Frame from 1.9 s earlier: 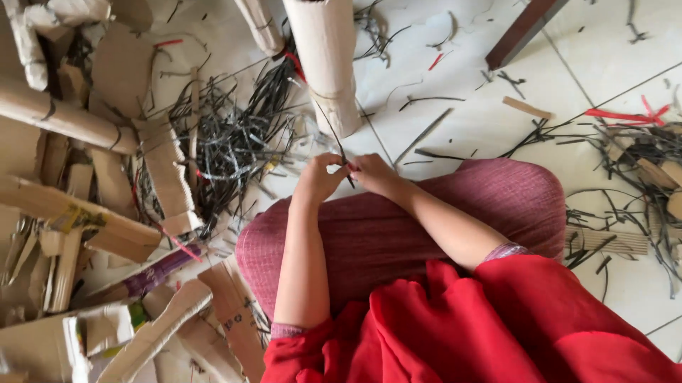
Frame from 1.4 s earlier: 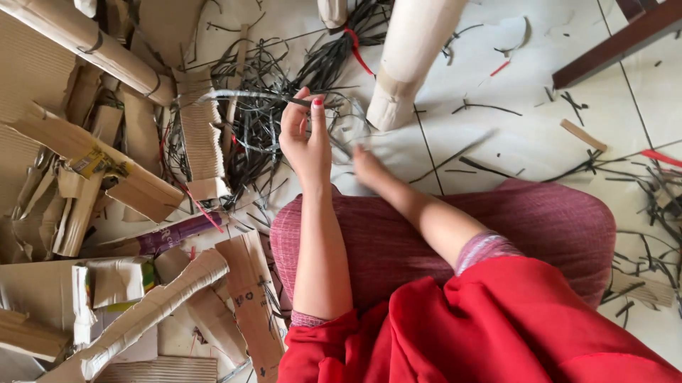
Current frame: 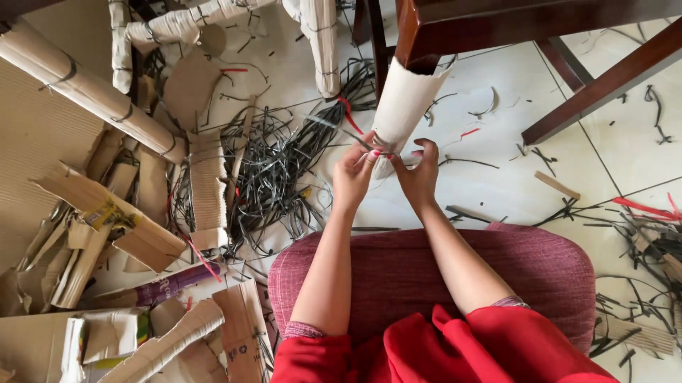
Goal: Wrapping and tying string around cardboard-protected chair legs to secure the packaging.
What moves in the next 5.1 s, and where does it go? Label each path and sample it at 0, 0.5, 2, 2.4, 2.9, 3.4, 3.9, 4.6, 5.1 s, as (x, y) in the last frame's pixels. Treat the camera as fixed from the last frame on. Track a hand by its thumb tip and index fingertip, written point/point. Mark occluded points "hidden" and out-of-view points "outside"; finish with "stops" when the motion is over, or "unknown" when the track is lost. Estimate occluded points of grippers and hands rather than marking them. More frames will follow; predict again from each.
black plastic string: (357, 139) (357, 143) (330, 172) (344, 158) (400, 194) (430, 218) (453, 208) stops
left hand: (378, 150)/(382, 148) (376, 150)/(379, 143) (344, 182)/(347, 176) (360, 172)/(357, 161) (413, 211)/(413, 213) (426, 220)/(427, 218) (449, 209)/(450, 205) (445, 206)/(451, 206) (451, 214)/(454, 207)
right hand: (392, 157)/(418, 145) (386, 172)/(404, 153) (323, 220)/(328, 198) (378, 207)/(391, 185) (420, 222)/(414, 222) (437, 222)/(438, 225) (455, 207)/(462, 206) (448, 213)/(448, 211) (447, 213)/(444, 214)

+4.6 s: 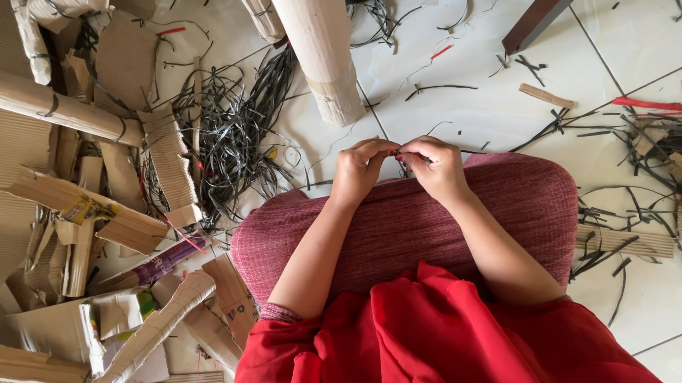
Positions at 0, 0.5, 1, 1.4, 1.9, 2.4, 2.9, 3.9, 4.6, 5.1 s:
black plastic string: (399, 155) (403, 151) (381, 150) (386, 156) (386, 155) (389, 134) (355, 134) (336, 123) (337, 133) (330, 129)
left hand: (393, 146)/(398, 145) (399, 154)/(400, 146) (365, 141)/(368, 141) (383, 148)/(381, 140) (390, 157)/(386, 149) (374, 144)/(377, 127) (355, 120)/(350, 118) (333, 117)/(335, 113) (330, 117)/(332, 118) (256, 108)/(261, 106)
right hand: (398, 153)/(398, 151) (403, 153)/(402, 154) (389, 159)/(387, 156) (392, 161)/(387, 157) (390, 159)/(386, 158) (379, 163)/(375, 165) (371, 180)/(366, 182) (338, 111)/(338, 109) (331, 118)/(332, 116) (361, 123)/(361, 108)

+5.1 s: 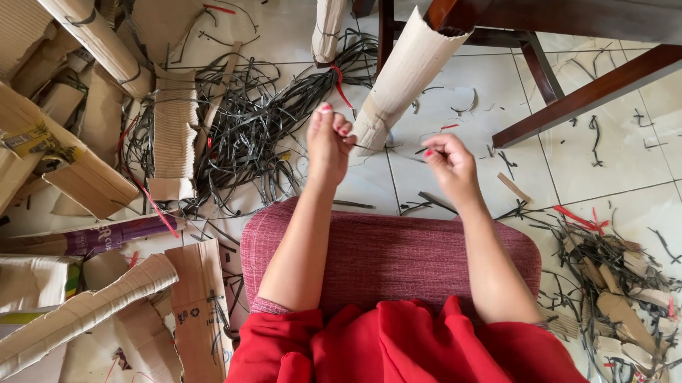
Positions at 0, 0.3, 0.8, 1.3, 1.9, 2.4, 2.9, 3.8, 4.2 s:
black plastic string: (389, 150) (390, 147) (420, 146) (398, 160) (441, 126) (494, 76) (468, 52) (460, 61) (456, 54)
rolled cardboard sleeve: (403, 80) (403, 80) (403, 80) (403, 80) (406, 74) (398, 128) (408, 120) (403, 86) (398, 95)
left hand: (325, 107)/(331, 107) (301, 102)/(307, 104) (381, 172)/(379, 168) (392, 159)/(388, 159) (421, 99)/(380, 44) (405, 144)/(398, 101) (410, 141)/(404, 95) (414, 96)/(381, 38) (375, 48)/(373, 24)
right hand: (421, 154)/(424, 142) (442, 154)/(445, 160) (446, 145)/(445, 147) (414, 174)/(402, 155) (469, 139)/(471, 132) (517, 100)/(519, 94) (484, 63)/(483, 62) (451, 58)/(448, 61) (458, 65)/(450, 54)

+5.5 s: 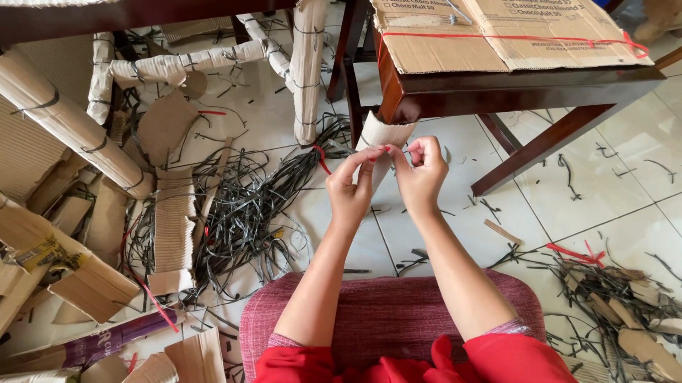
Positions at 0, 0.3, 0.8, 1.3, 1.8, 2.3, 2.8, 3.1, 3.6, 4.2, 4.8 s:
black plastic string: (384, 149) (377, 152) (386, 159) (393, 168) (383, 148) (382, 159) (380, 154) (385, 153) (386, 149) (388, 148) (397, 159)
rolled cardboard sleeve: (378, 149) (383, 145) (391, 141) (391, 142) (387, 145) (376, 153) (380, 156) (384, 146) (393, 148) (409, 141) (409, 141)
left hand: (371, 155)/(381, 153) (376, 158)/(361, 157) (399, 155)/(398, 153) (394, 160)/(399, 157) (384, 149)/(381, 152) (366, 149)/(349, 126) (374, 153)/(373, 155) (381, 153)/(378, 156) (366, 149)/(366, 158) (378, 147)/(377, 149) (391, 159)/(410, 144)
right hand: (393, 145)/(412, 151) (392, 146)/(410, 152) (425, 175)/(422, 164) (388, 172)/(386, 157) (389, 159)/(389, 158) (393, 158)/(389, 162) (389, 159)/(391, 157) (394, 153)/(400, 149) (407, 146)/(411, 147) (408, 159)/(409, 160) (396, 166)/(399, 167)

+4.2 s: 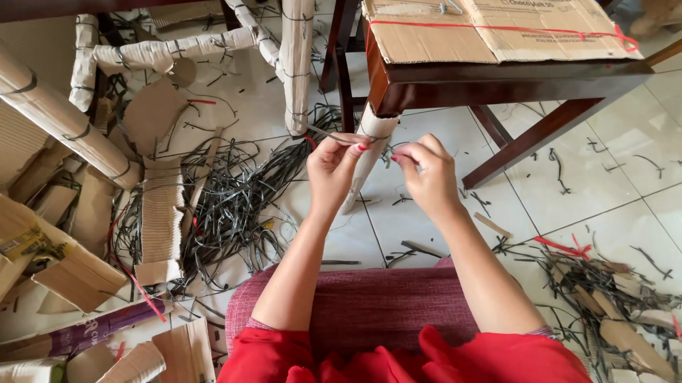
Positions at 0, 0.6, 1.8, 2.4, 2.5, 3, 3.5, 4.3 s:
black plastic string: (375, 141) (383, 153) (382, 143) (390, 142) (388, 142) (378, 139) (381, 145) (373, 142)
left hand: (364, 141)/(363, 142) (377, 153)/(395, 139) (375, 144)/(376, 153) (383, 142)/(386, 142) (379, 145)/(384, 143) (375, 150)/(364, 131) (384, 151)/(382, 150) (339, 143)/(343, 148)
right hand: (395, 154)/(396, 154) (382, 160)/(385, 162) (401, 131)/(398, 132) (389, 149)/(388, 149) (391, 139)/(392, 139) (384, 146)/(383, 143) (388, 150)/(383, 152) (399, 147)/(400, 146)

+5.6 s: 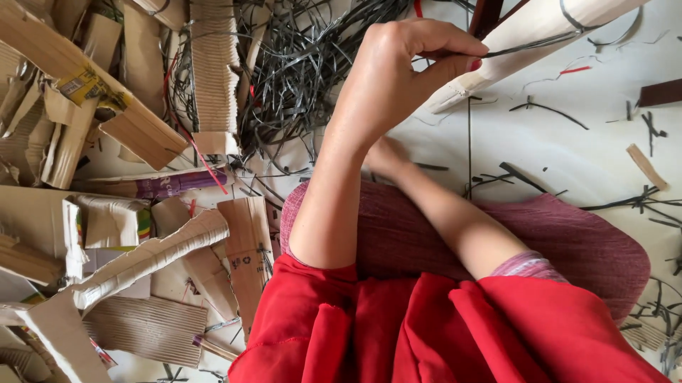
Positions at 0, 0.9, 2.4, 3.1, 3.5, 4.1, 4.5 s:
black plastic string: (527, 46) (515, 53) hidden hidden hidden hidden hidden
black-handled scissors: hidden hidden hidden (201, 117) (237, 102) (252, 96) (276, 93)
tangled bundle of black strings: (298, 59) (298, 59) (322, 50) (343, 18) stops
left hand: (477, 62)/(483, 53) (465, 81)/(479, 74) (411, 66)/(401, 37) (351, 51)/(347, 24) (340, 48)/(330, 14) (357, 57)/(348, 25) (375, 60)/(368, 24)
right hand: (363, 150)/(368, 150) (413, 145)/(412, 142) (328, 118)/(310, 102) (226, 127)/(202, 128) (252, 126)/(254, 112) (248, 128)/(270, 119) (325, 118)/(333, 132)

